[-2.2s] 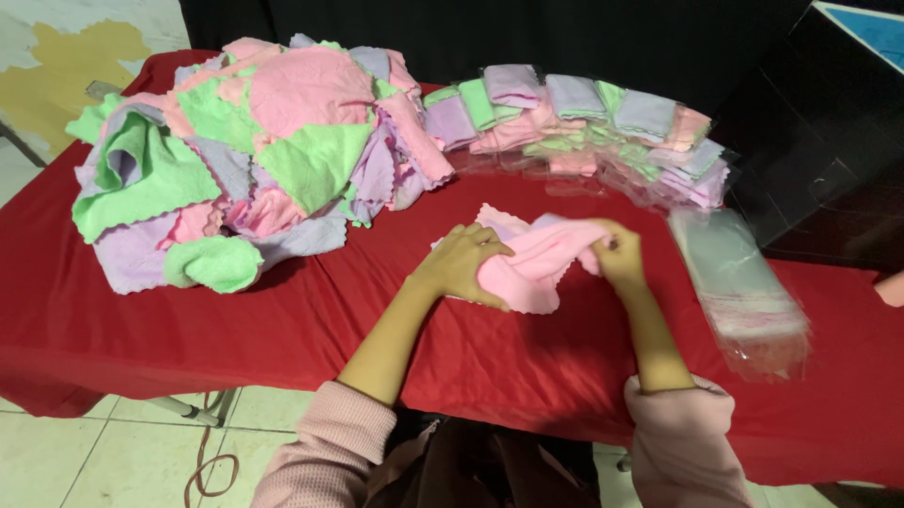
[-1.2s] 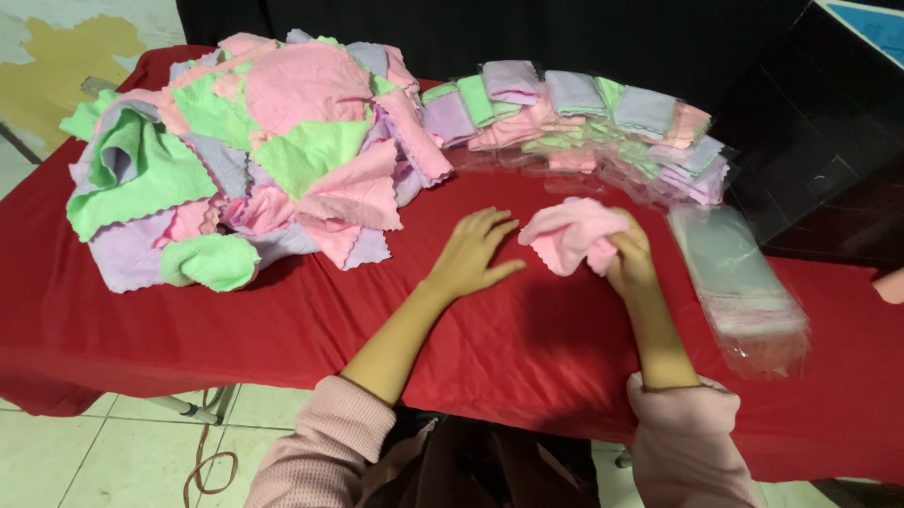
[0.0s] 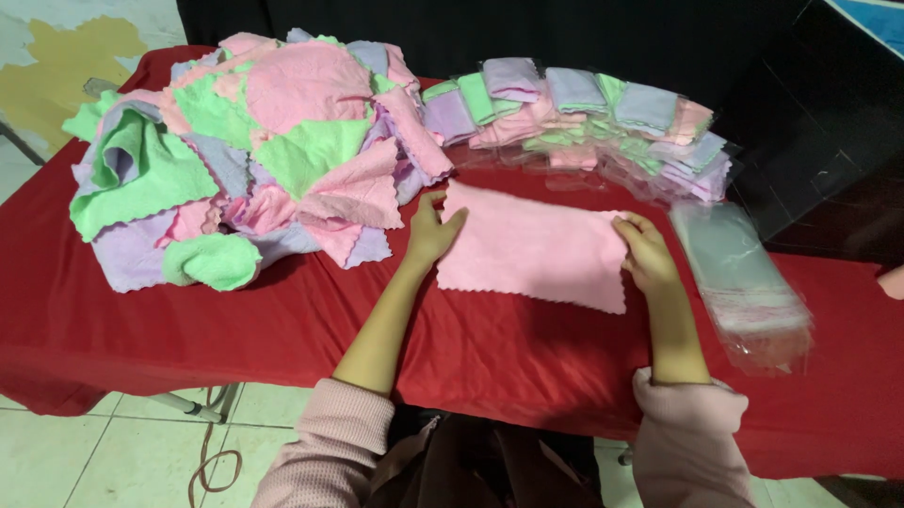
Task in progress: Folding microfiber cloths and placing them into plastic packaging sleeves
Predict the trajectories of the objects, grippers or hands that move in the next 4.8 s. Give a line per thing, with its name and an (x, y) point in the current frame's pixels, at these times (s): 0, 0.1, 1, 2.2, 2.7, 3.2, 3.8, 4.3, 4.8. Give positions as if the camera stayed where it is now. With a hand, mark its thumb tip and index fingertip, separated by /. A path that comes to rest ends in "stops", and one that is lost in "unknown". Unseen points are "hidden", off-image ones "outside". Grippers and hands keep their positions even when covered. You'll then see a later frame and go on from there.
pink and lavender microfiber cloth: (533, 250) (531, 254) (531, 253) (526, 259) (525, 259) (523, 258) (543, 261) stops
left hand: (463, 210)/(443, 196) (470, 221)/(442, 200) (473, 271)/(457, 208) (464, 284)/(447, 217) (463, 282)/(442, 213) (475, 267)/(451, 203) (503, 260)/(513, 226) (508, 294)/(512, 243) (508, 290)/(513, 252)
right hand: (615, 218)/(622, 216) (604, 223)/(621, 214) (590, 233)/(615, 218) (539, 256)/(538, 228) (577, 243)/(556, 247) (558, 237)/(538, 223) (532, 254)/(531, 229) (539, 279)/(536, 235) (539, 264)/(536, 236)

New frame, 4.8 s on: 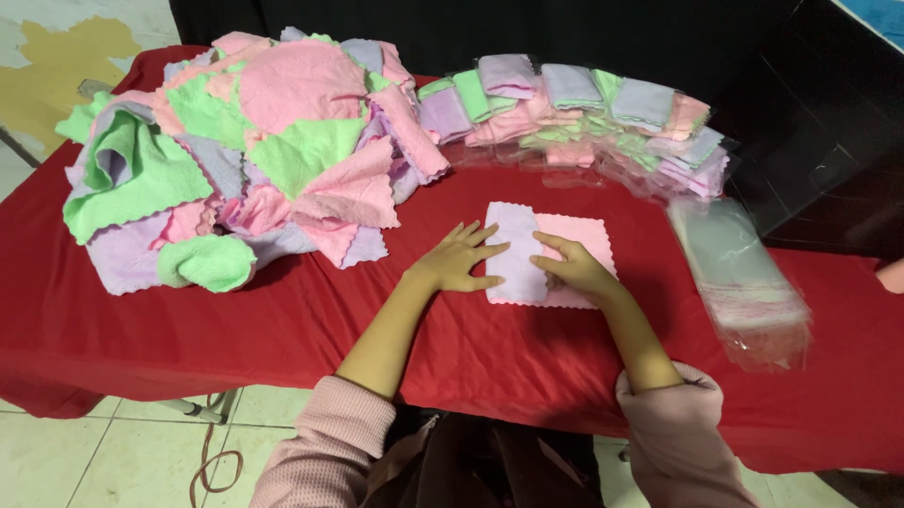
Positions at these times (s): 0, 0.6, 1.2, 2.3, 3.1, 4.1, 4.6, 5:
pink and lavender microfiber cloth: (544, 257) (544, 257) (550, 254) (520, 250) (522, 253) (521, 255) (522, 255) (522, 241)
left hand: (503, 285)/(508, 248) (500, 298)/(509, 251) (500, 311)/(509, 250) (499, 250)/(493, 252) (510, 301)/(512, 243) (496, 261)/(502, 230) (486, 279)/(499, 239) (491, 252)/(491, 253)
right hand: (535, 260)/(531, 232) (519, 255)/(516, 227) (589, 234)/(597, 211) (534, 237)/(529, 221) (539, 309)/(529, 230) (551, 248)/(528, 226) (549, 278)/(530, 232) (548, 256)/(541, 254)

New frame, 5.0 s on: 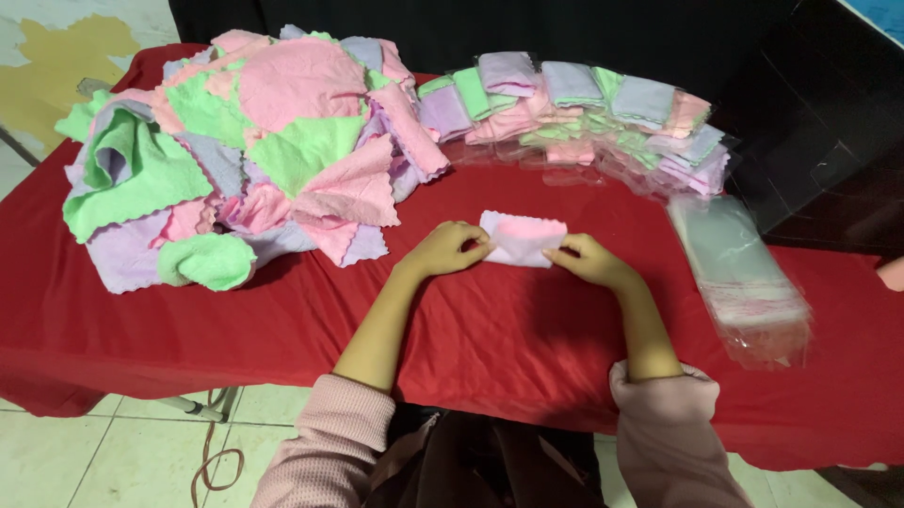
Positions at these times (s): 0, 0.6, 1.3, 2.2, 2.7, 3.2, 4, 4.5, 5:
clear plastic sleeve: hidden hidden hidden hidden hidden hidden (739, 271) (739, 270) (613, 199)
left hand: (489, 251)/(490, 252) (499, 243)/(503, 224) (497, 265)/(511, 238) (494, 231)/(484, 211) (510, 276)/(522, 246) (511, 278)/(524, 248) (513, 278)/(525, 246) (512, 278)/(524, 247) (518, 267)/(524, 245)
right hand: (547, 255)/(540, 253) (536, 240)/(545, 250) (506, 277)/(500, 229) (535, 235)/(542, 215) (548, 230)/(556, 226) (691, 255)/(708, 243) (707, 256)/(698, 246) (708, 250)/(701, 246) (608, 210)/(612, 213)

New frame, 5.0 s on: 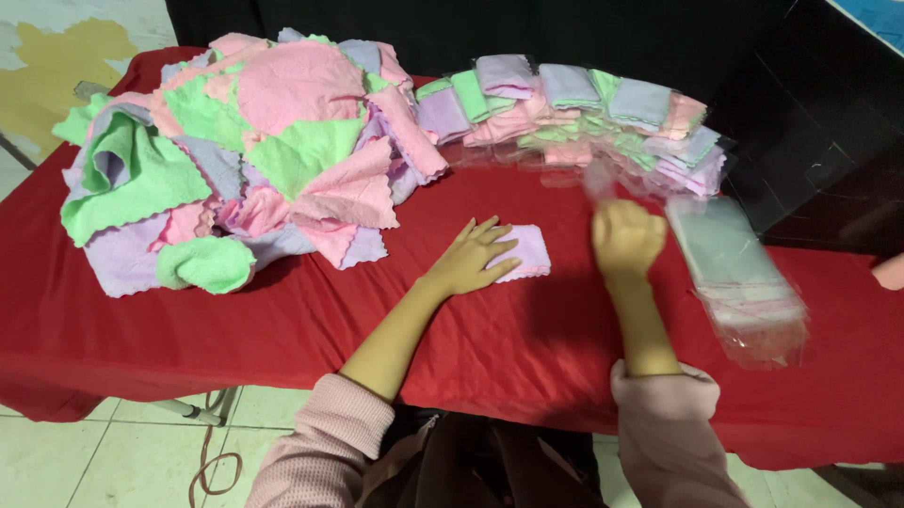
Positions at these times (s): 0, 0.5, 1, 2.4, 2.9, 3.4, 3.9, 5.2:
pink and lavender microfiber cloth: (517, 251) (517, 251) (517, 251) (554, 217) (533, 245) (536, 242) (530, 241) (518, 255)
clear plastic sleeve: (607, 198) (508, 222) (526, 274) (478, 188) (481, 189) (478, 186) (483, 190) (493, 196)
left hand: (515, 265)/(520, 244) (483, 208)/(507, 209) (511, 241)/(524, 241) (465, 196)/(461, 184) (469, 197)/(464, 186) (476, 201)/(472, 188) (493, 212)/(489, 194) (503, 226)/(507, 197)
right hand: (603, 208)/(607, 211) (543, 220)/(538, 215) (557, 212)/(547, 210) (569, 209)/(585, 195) (535, 230)/(549, 204) (543, 226)/(554, 202) (537, 222)/(542, 203) (532, 222)/(530, 212)

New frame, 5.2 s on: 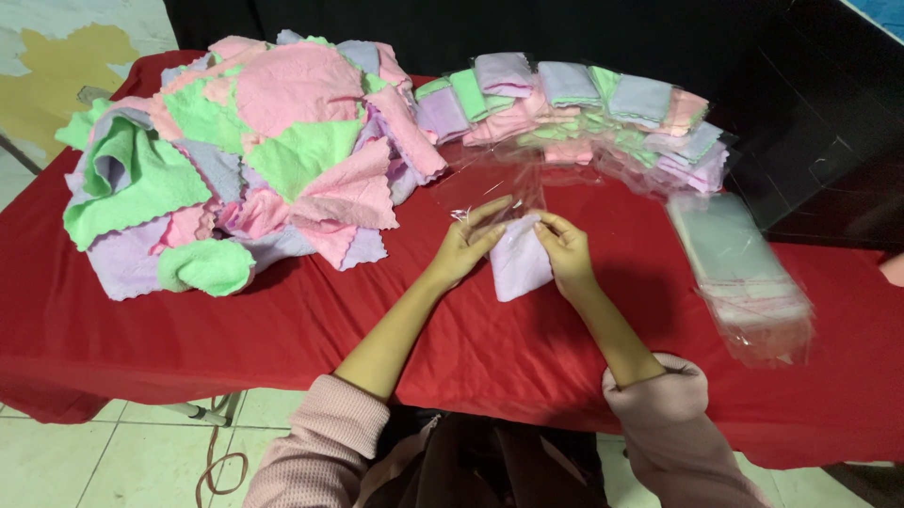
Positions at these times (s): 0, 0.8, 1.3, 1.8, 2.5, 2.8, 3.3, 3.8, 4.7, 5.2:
pink and lavender microfiber cloth: (520, 257) (504, 228) (507, 209) (495, 209) (486, 205) (497, 215) (703, 132) (734, 130) (728, 128) (726, 135)
clear plastic sleeve: (494, 198) (476, 190) (485, 195) (490, 206) (488, 208) (498, 219) (703, 138) (734, 133) (728, 132) (726, 139)
left hand: (505, 228)/(508, 198) (471, 201)/(470, 182) (492, 213)/(492, 199) (517, 242)/(512, 228) (502, 226)/(490, 220) (510, 233)/(488, 215) (507, 230)/(491, 215) (504, 233)/(490, 214) (505, 237)/(501, 221) (503, 236)/(504, 217)
right hand: (534, 223)/(532, 213) (516, 242)/(514, 222) (541, 220)/(546, 207) (532, 227)/(537, 227) (533, 221)/(537, 221) (529, 231)/(530, 224) (715, 165)/(733, 154) (740, 149)/(737, 149) (735, 162)/(743, 143) (743, 195)/(778, 173)

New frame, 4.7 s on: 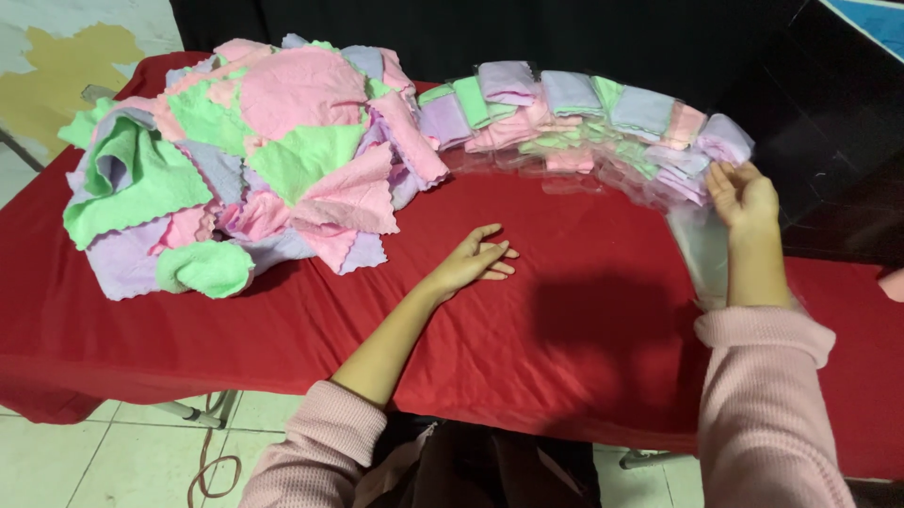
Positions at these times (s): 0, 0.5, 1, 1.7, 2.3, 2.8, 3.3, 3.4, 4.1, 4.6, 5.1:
pink and lavender microfiber cloth: (343, 205) (343, 205) (345, 209) (442, 227) (448, 241) (523, 250) (530, 261) (541, 260) (525, 274) (523, 273) (515, 252)
left hand: (504, 244)/(501, 228) (503, 243)/(504, 224) (395, 217)/(386, 192) (501, 249)/(509, 238) (528, 280)/(520, 223) (496, 244)/(470, 225) (492, 259)/(489, 252) (489, 241)/(488, 235) (476, 301)/(487, 249) (471, 298)/(474, 265) (432, 194)/(433, 187)
right hand: (732, 174)/(740, 156) (740, 207)/(774, 186) (545, 231)/(548, 216) (527, 242)/(521, 227) (505, 276)/(515, 264) (581, 244)/(583, 236) (589, 235)/(589, 232) (607, 234)/(608, 227) (584, 247)/(582, 228) (587, 245)/(587, 225) (596, 234)/(595, 210)

